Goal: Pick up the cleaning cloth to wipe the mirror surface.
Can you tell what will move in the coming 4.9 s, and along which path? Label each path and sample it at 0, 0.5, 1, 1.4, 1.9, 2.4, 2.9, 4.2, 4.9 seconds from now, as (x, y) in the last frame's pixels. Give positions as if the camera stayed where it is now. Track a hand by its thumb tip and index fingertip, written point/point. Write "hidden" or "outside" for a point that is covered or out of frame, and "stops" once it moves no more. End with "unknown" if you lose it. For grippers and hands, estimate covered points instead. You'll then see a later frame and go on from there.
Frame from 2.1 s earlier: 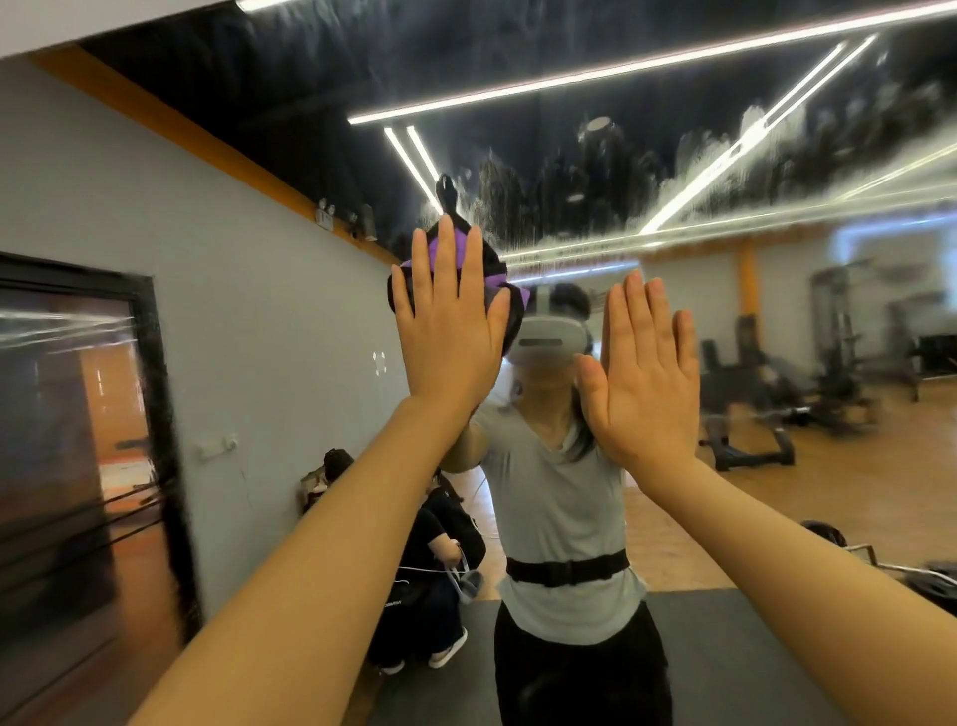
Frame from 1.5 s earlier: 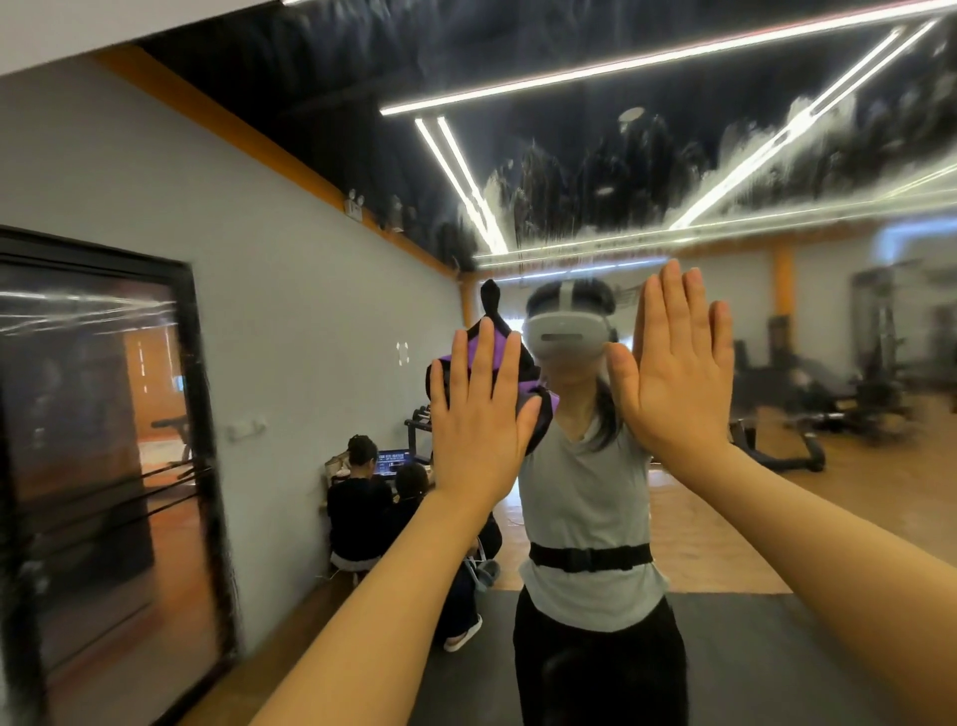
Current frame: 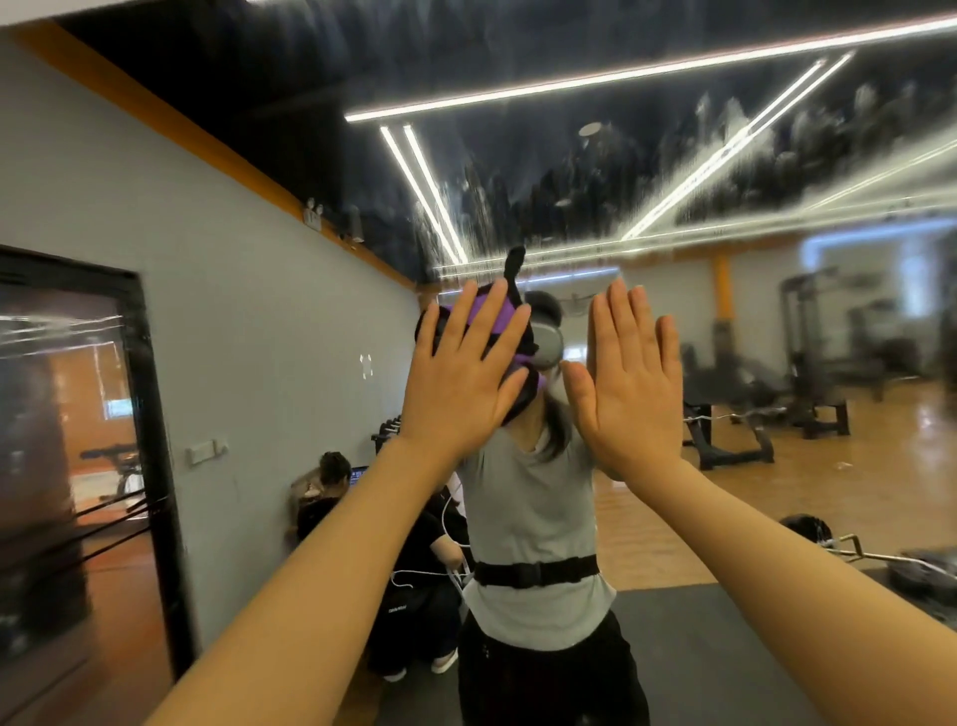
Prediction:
purple and black cleaning cloth: (478, 346) (461, 276) (442, 423) (402, 256) (395, 347) (360, 279) (373, 439) (305, 360) (246, 245)
left hand: (521, 363)/(515, 304) (502, 283)/(485, 230) (483, 440)/(471, 370) (446, 263)/(419, 204) (441, 364)/(419, 306) (403, 276)/(376, 225) (414, 451)/(389, 388) (340, 388)/(333, 325) (281, 245)/(267, 190)
right hand: (574, 353)/(608, 291) (571, 352)/(608, 291) (507, 374)/(537, 312) (501, 380)/(534, 320) (503, 379)/(535, 321) (496, 382)/(534, 322) (493, 383)/(532, 320) (381, 382)/(426, 329) (381, 384)/(430, 330)

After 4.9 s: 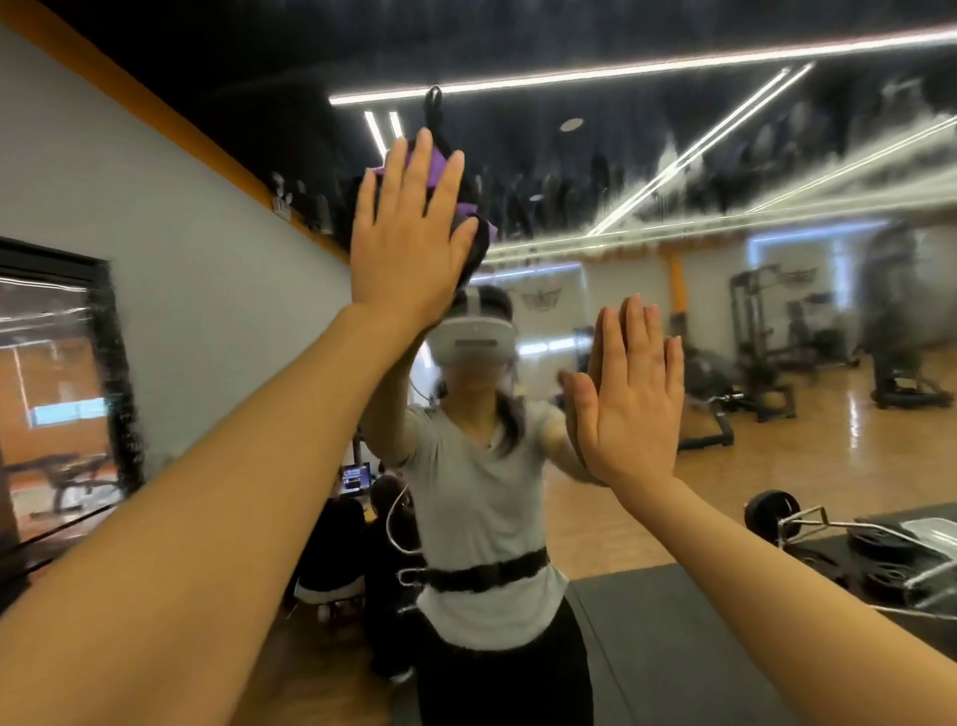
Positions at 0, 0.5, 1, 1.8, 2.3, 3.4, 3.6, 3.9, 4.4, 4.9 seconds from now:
purple and black cleaning cloth: (419, 214) (447, 426) (365, 233) (339, 337) (331, 340) (292, 304) (287, 240) (287, 299) (265, 408) (209, 257)
left hand: (464, 213)/(446, 153) (487, 441)/(483, 375) (411, 240)/(391, 184) (389, 345)/(365, 288) (386, 354)/(363, 293) (339, 315)/(322, 253) (329, 244)/(314, 178) (331, 316)/(317, 249) (308, 423)/(307, 356) (250, 265)/(237, 209)
right hand: (581, 361)/(620, 306) (577, 362)/(618, 305) (581, 359)/(619, 306) (484, 374)/(507, 309) (459, 368)/(488, 305) (437, 355)/(485, 299) (412, 355)/(454, 297) (388, 376)/(430, 318) (368, 388)/(407, 332) (370, 393)/(409, 336)

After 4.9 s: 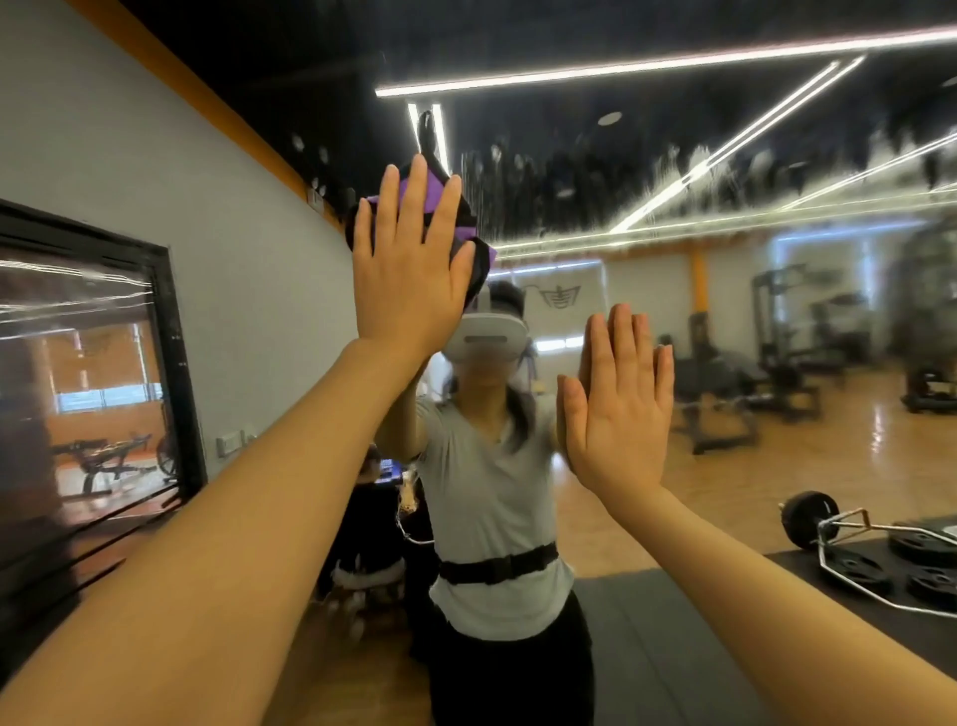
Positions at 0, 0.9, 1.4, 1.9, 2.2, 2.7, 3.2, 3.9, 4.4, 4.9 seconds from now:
purple and black cleaning cloth: (420, 232) (408, 382) (380, 342) (380, 414) (372, 342) (359, 456) (278, 267) (292, 447) (247, 362) (227, 443)
left hand: (466, 240)/(445, 185) (453, 397)/(436, 334) (432, 351)/(394, 289) (427, 420)/(392, 354) (422, 351)/(380, 290) (405, 464)/(365, 402) (322, 261)/(282, 197) (340, 459)/(312, 387) (297, 375)/(262, 308) (272, 448)/(243, 379)
right hand: (573, 368)/(607, 313) (570, 368)/(609, 309) (570, 369)/(608, 311) (568, 369)/(608, 311) (568, 370)/(607, 312) (466, 432)/(483, 360) (396, 422)/(419, 355) (394, 422)/(423, 352) (395, 422)/(424, 354) (364, 433)/(396, 361)

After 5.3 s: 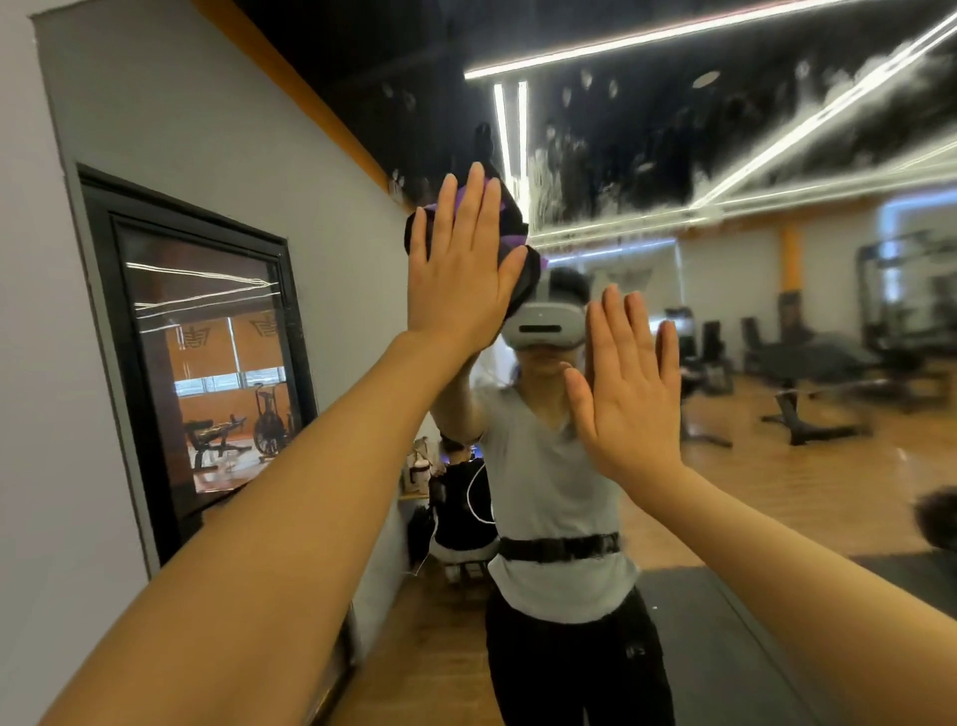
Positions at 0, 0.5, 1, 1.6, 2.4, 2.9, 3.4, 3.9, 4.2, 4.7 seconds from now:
purple and black cleaning cloth: (473, 244) (467, 397) (439, 285) (448, 452) (371, 287) (368, 335) (362, 347) (362, 345) (353, 264) (360, 372)
left hand: (519, 244)/(485, 179) (511, 405)/(480, 342) (484, 283)/(445, 225) (488, 452)/(457, 393) (415, 293)/(385, 229) (404, 348)/(391, 285) (398, 357)/(383, 295) (401, 357)/(386, 295) (392, 275)/(385, 214) (397, 393)/(390, 327)
right hand: (574, 358)/(604, 296) (566, 361)/(604, 299) (564, 363)/(605, 298) (561, 363)/(604, 298) (461, 368)/(494, 303) (452, 362)/(492, 305) (452, 364)/(493, 304) (450, 366)/(492, 304) stops

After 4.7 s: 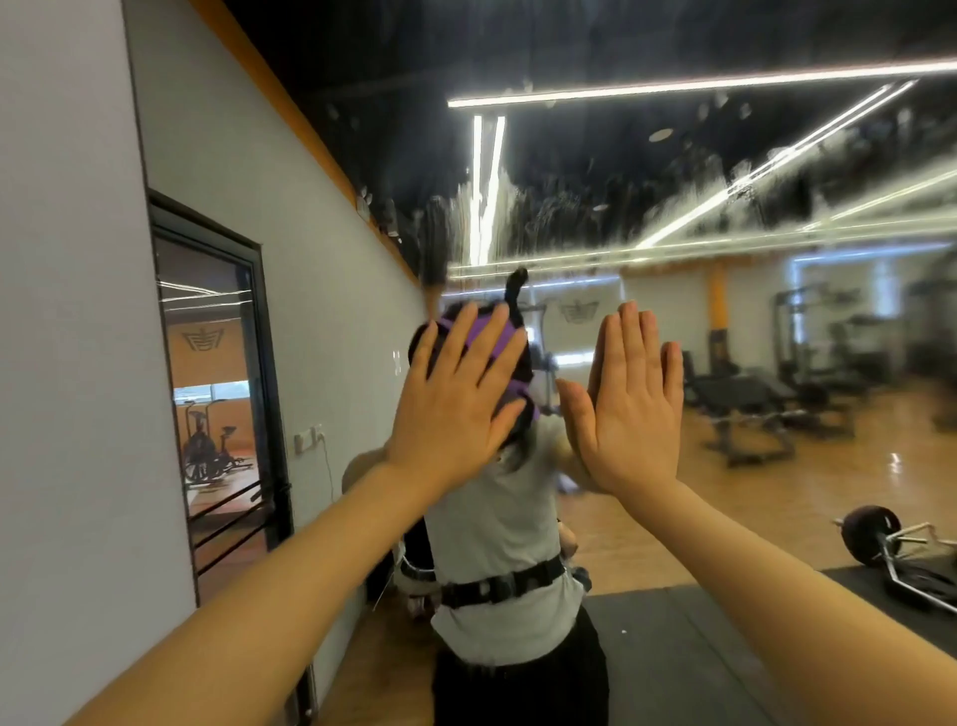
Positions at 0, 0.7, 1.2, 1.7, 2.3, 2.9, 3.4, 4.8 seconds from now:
purple and black cleaning cloth: (473, 371) (412, 282) (404, 406) (343, 290) (353, 434) (325, 325) (336, 415) (237, 307)
left hand: (516, 394)/(507, 325) (460, 290)/(439, 234) (448, 425)/(435, 357) (389, 299)/(363, 244) (390, 443)/(376, 384) (367, 327)/(342, 271) (376, 424)/(367, 362) (269, 299)/(239, 243)
right hand: (570, 369)/(621, 310) (568, 370)/(622, 309) (489, 399)/(516, 341) (478, 404)/(516, 343) stops

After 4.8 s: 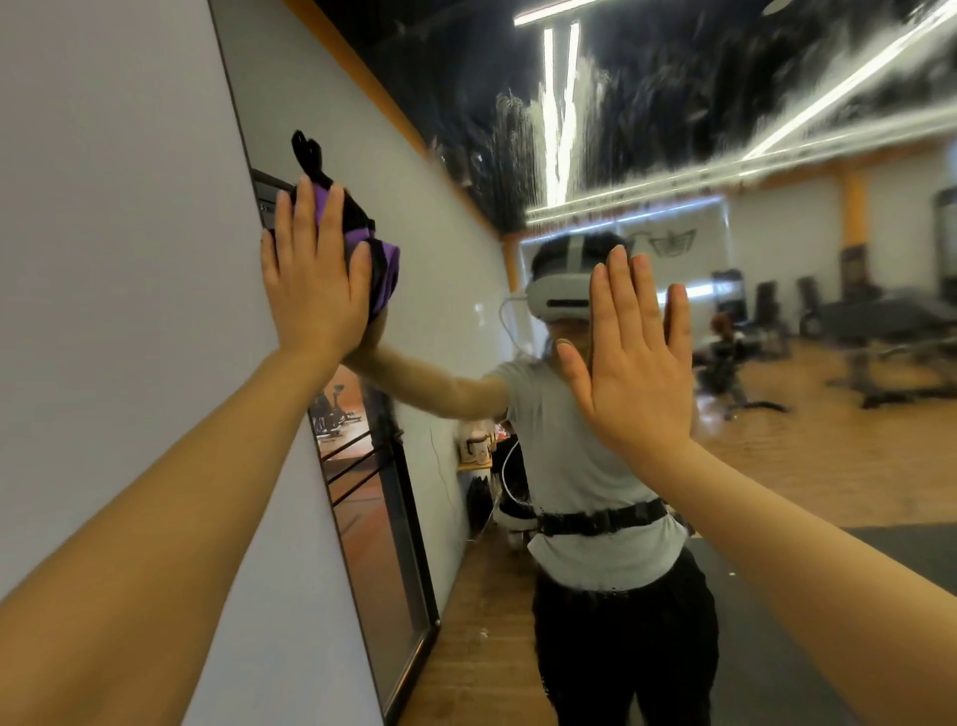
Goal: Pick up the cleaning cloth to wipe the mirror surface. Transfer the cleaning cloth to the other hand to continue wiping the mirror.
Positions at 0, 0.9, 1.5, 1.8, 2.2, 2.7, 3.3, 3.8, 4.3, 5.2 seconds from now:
purple and black cleaning cloth: (332, 251) (393, 434) (533, 425) (388, 474) (505, 477) (466, 492) (546, 522) (451, 539) (480, 571) (440, 603)
left hand: (359, 240)/(327, 188) (424, 427)/(387, 377) (577, 447)/(563, 377) (427, 467)/(388, 416) (572, 491)/(526, 426) (528, 509)/(480, 439) (609, 543)/(565, 470) (509, 552)/(458, 487) (538, 577)/(481, 517) (480, 609)/(442, 553)
right hand: (566, 332)/(612, 260) (606, 351)/(635, 282) (666, 398)/(696, 333) stops

